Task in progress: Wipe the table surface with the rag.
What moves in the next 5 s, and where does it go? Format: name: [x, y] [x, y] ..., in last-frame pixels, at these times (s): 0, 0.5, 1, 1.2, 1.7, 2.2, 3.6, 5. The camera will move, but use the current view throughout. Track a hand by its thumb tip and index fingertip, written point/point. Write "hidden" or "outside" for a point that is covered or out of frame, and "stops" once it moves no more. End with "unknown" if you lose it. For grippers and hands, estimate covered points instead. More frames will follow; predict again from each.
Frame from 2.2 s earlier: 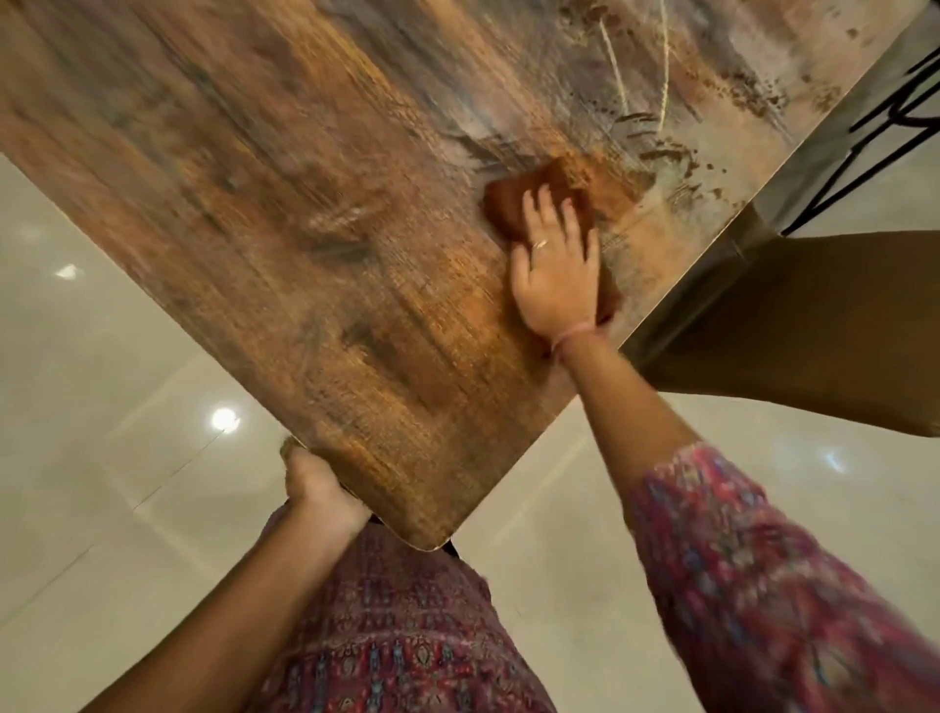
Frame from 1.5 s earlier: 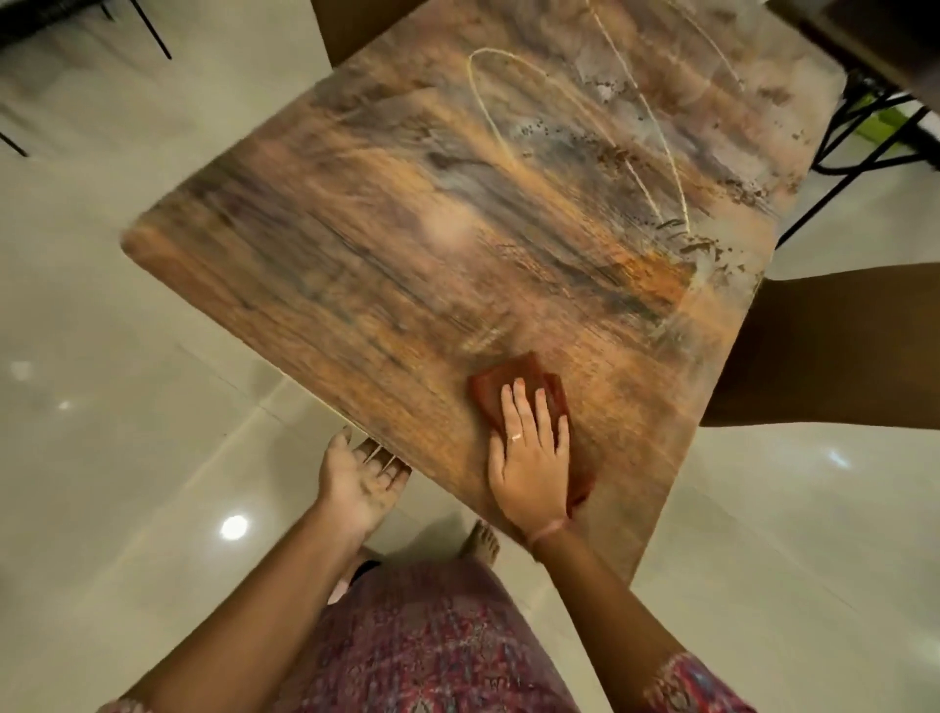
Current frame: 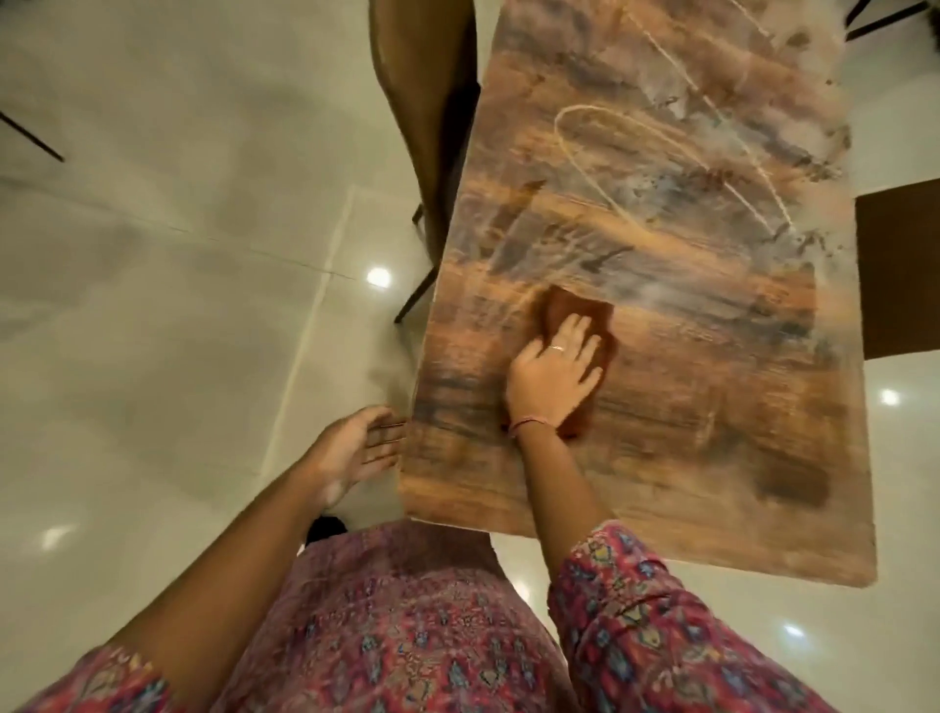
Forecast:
reddish-brown folded rag: [567, 357] [453, 372] [547, 143] [545, 124] [488, 184] [540, 65] [605, 80] [653, 203]
left hand: [388, 408]/[410, 419] [374, 307]/[391, 317] [419, 183]/[424, 193] [462, 95]/[466, 108] [500, 23]/[494, 35] [492, 5]/[507, 49] [486, 21]/[466, 68] [509, 26]/[481, 58]
right hand: [535, 346]/[573, 320] [414, 380]/[435, 332] [520, 133]/[543, 108] [515, 114]/[542, 91] [457, 177]/[485, 153] [513, 53]/[541, 41] [578, 69]/[606, 53] [629, 191]/[660, 190]

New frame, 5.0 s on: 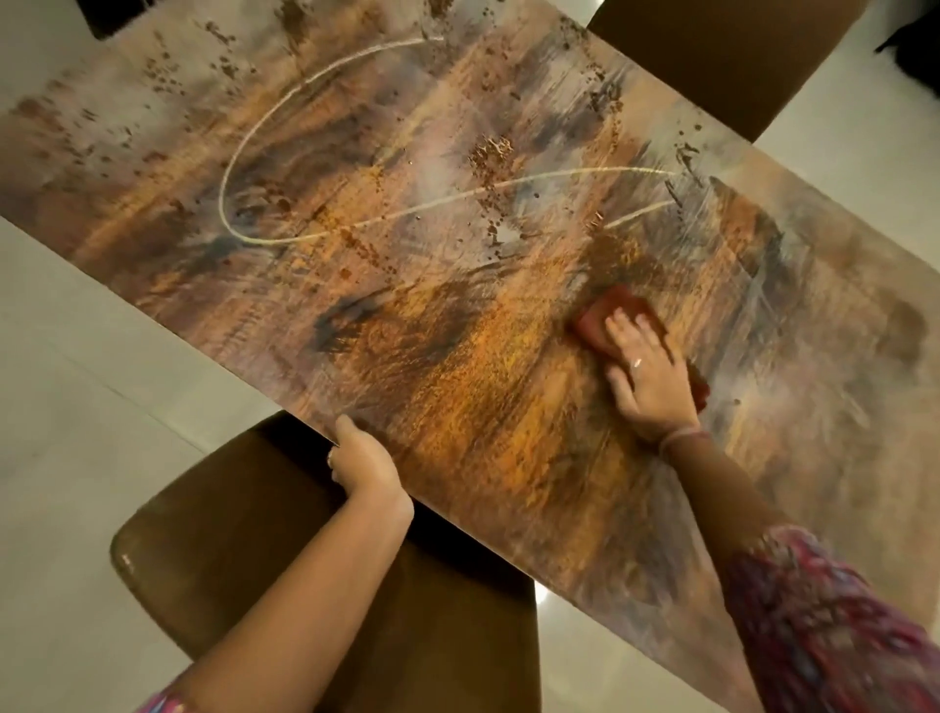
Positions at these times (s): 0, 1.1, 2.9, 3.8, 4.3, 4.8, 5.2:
reddish-brown folded rag: [637, 350] [361, 420] [494, 220] [593, 383] [608, 321] [605, 330] [714, 157]
left hand: [337, 420]/[337, 447] [320, 457]/[354, 441] [531, 377]/[506, 353] [525, 381]/[502, 351] [545, 325]/[526, 293] [547, 297]/[534, 273] [551, 289]/[532, 267]
right hand: [610, 366]/[610, 320] [349, 463]/[314, 419] [488, 235]/[475, 189] [562, 401]/[561, 350] [578, 325]/[577, 287] [572, 342]/[582, 294] [695, 150]/[710, 124]

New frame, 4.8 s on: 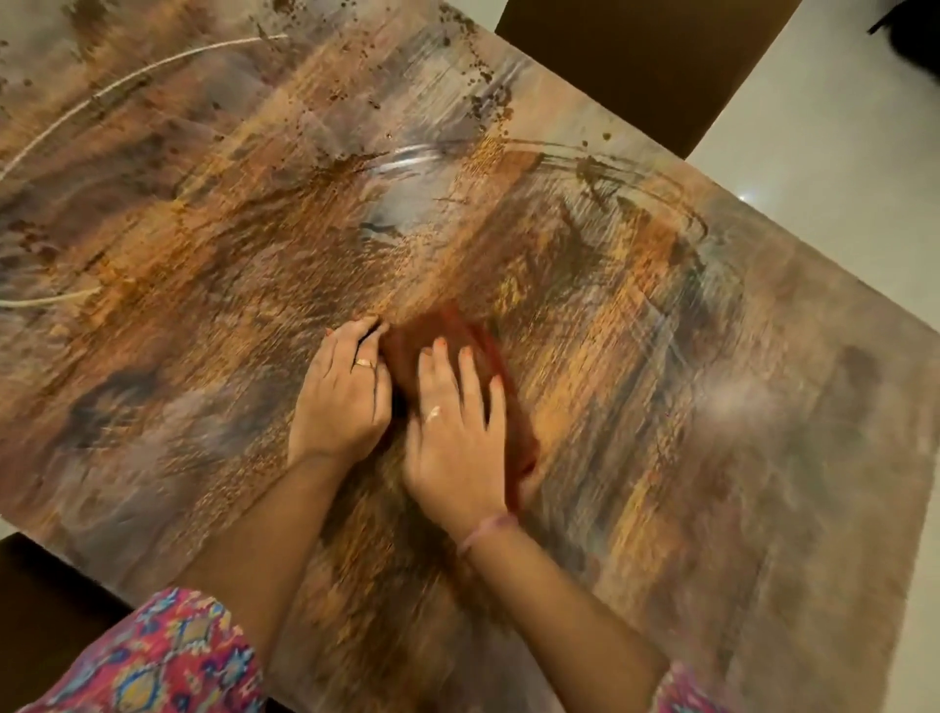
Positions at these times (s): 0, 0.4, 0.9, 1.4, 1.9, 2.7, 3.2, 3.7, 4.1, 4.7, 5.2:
reddish-brown folded rag: [460, 401] [621, 174] [511, 345] [434, 169] [576, 120] [549, 129] [596, 146] [476, 140] [278, 274] [557, 101] [483, 102]
right hand: [417, 418]/[432, 356] [595, 166]/[616, 133] [476, 371]/[471, 314] [402, 186]/[403, 132] [547, 111]/[570, 80] [519, 128]/[513, 93] [567, 131]/[571, 98] [447, 138]/[433, 120] [260, 306]/[216, 299] [529, 85]/[529, 62] [445, 90]/[435, 69]

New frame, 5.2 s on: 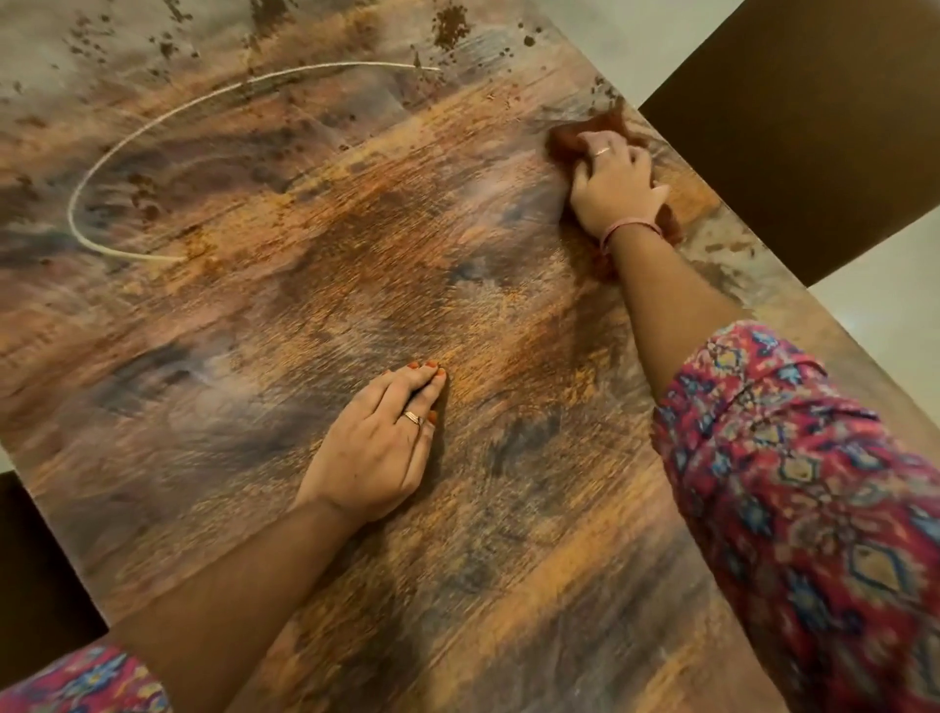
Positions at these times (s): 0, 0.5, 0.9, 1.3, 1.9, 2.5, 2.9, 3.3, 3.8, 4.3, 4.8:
reddish-brown folded rag: [611, 182] [520, 276] [606, 120] [665, 176] [598, 330] [341, 418] [64, 418] [365, 527] [2, 347] outside [42, 179]
left hand: [429, 417]/[428, 376] [433, 421]/[432, 379] [432, 415]/[432, 377] [432, 415]/[430, 375] [432, 423]/[435, 378] [171, 437]/[214, 425] outside outside outside outside outside
right hand: [577, 161]/[571, 137] [481, 302]/[448, 262] [576, 115]/[574, 79] [634, 156]/[646, 125] [555, 316]/[572, 270] [287, 395]/[324, 343] [2, 415]/[35, 349] [329, 487]/[393, 467] outside outside [23, 141]/[93, 142]

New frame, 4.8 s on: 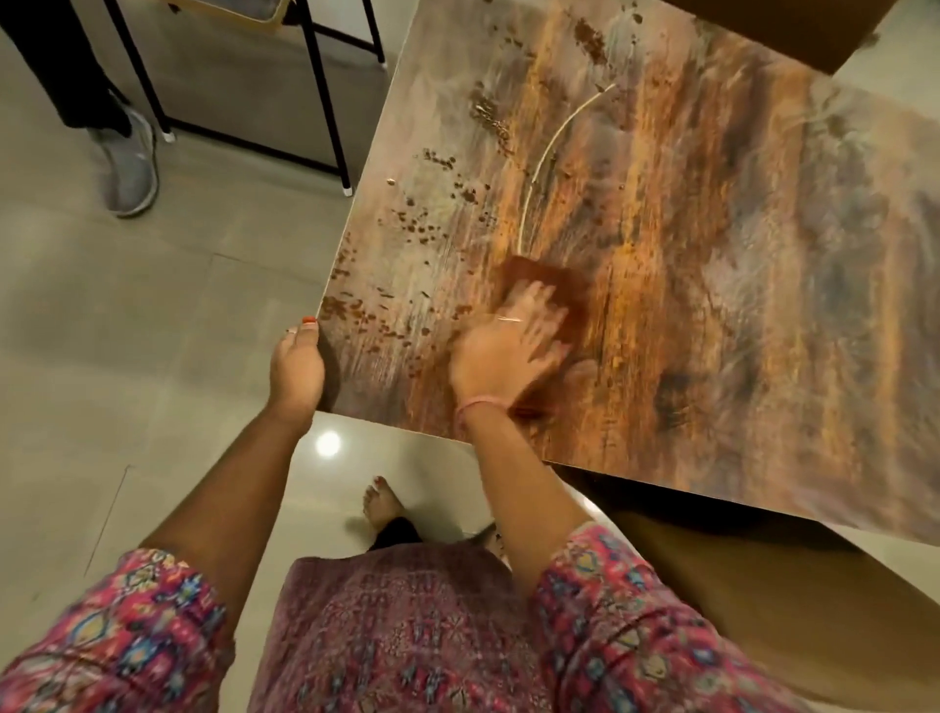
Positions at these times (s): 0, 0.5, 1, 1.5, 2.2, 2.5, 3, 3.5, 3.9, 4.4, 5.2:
reddish-brown folded rag: [532, 332] [648, 344] [366, 333] [598, 401] [413, 255] [386, 373] [396, 375] [506, 218] [450, 209] [410, 293] [421, 256]
left hand: [309, 319]/[326, 327] [315, 322]/[337, 321] [295, 316]/[346, 318] [302, 302]/[351, 322] [271, 308]/[344, 333] [270, 307]/[345, 335] [312, 273]/[362, 313] [332, 228]/[348, 267] [338, 230]/[370, 257] [317, 206]/[383, 235] [345, 146]/[398, 186]
right hand: [492, 320]/[537, 288] [623, 332]/[652, 299] [331, 355]/[339, 301] [557, 378]/[572, 343] [364, 253]/[359, 210] [353, 396]/[327, 364] [358, 397]/[334, 354] [467, 210]/[472, 170] [415, 224]/[394, 188] [369, 317]/[356, 265] [378, 264]/[379, 225]

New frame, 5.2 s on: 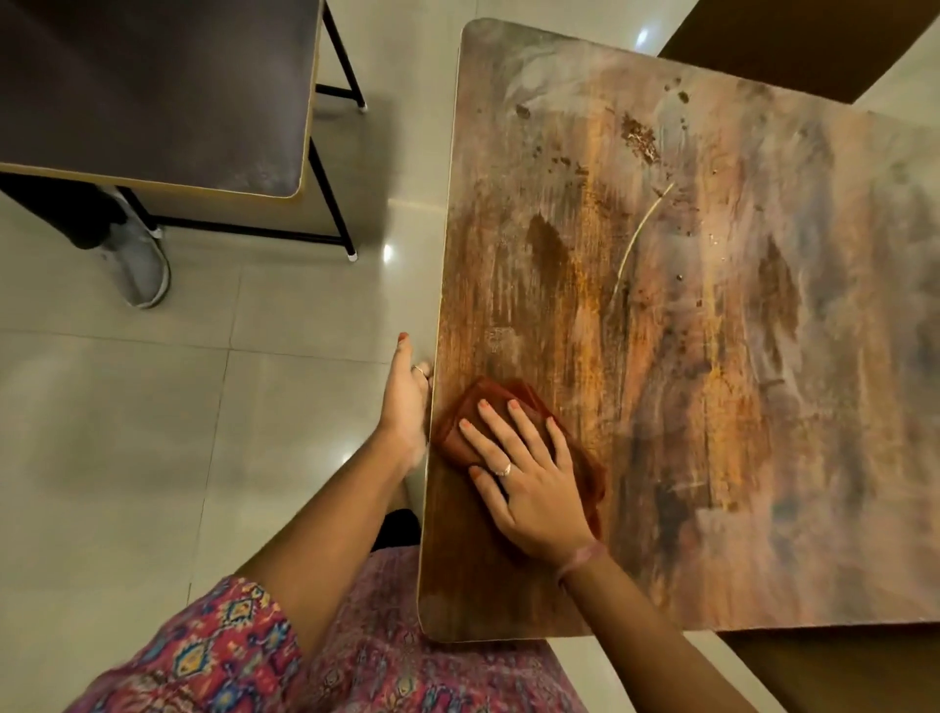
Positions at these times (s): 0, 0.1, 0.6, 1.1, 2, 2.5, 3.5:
reddish-brown folded rag: [520, 454] [526, 404] [562, 439] [654, 288] [668, 442] [735, 393] [842, 333]
left hand: [411, 336]/[469, 358] [421, 334]/[474, 350] [504, 363]/[452, 333] [513, 368]/[455, 341] [511, 367]/[455, 341] [511, 370]/[454, 343] [643, 367]/[603, 326]
right hand: [475, 470]/[465, 421] [483, 414]/[470, 372] [517, 444]/[507, 395] [610, 279]/[615, 241] [638, 477]/[608, 442] [699, 379]/[711, 339] [815, 320]/[822, 285]

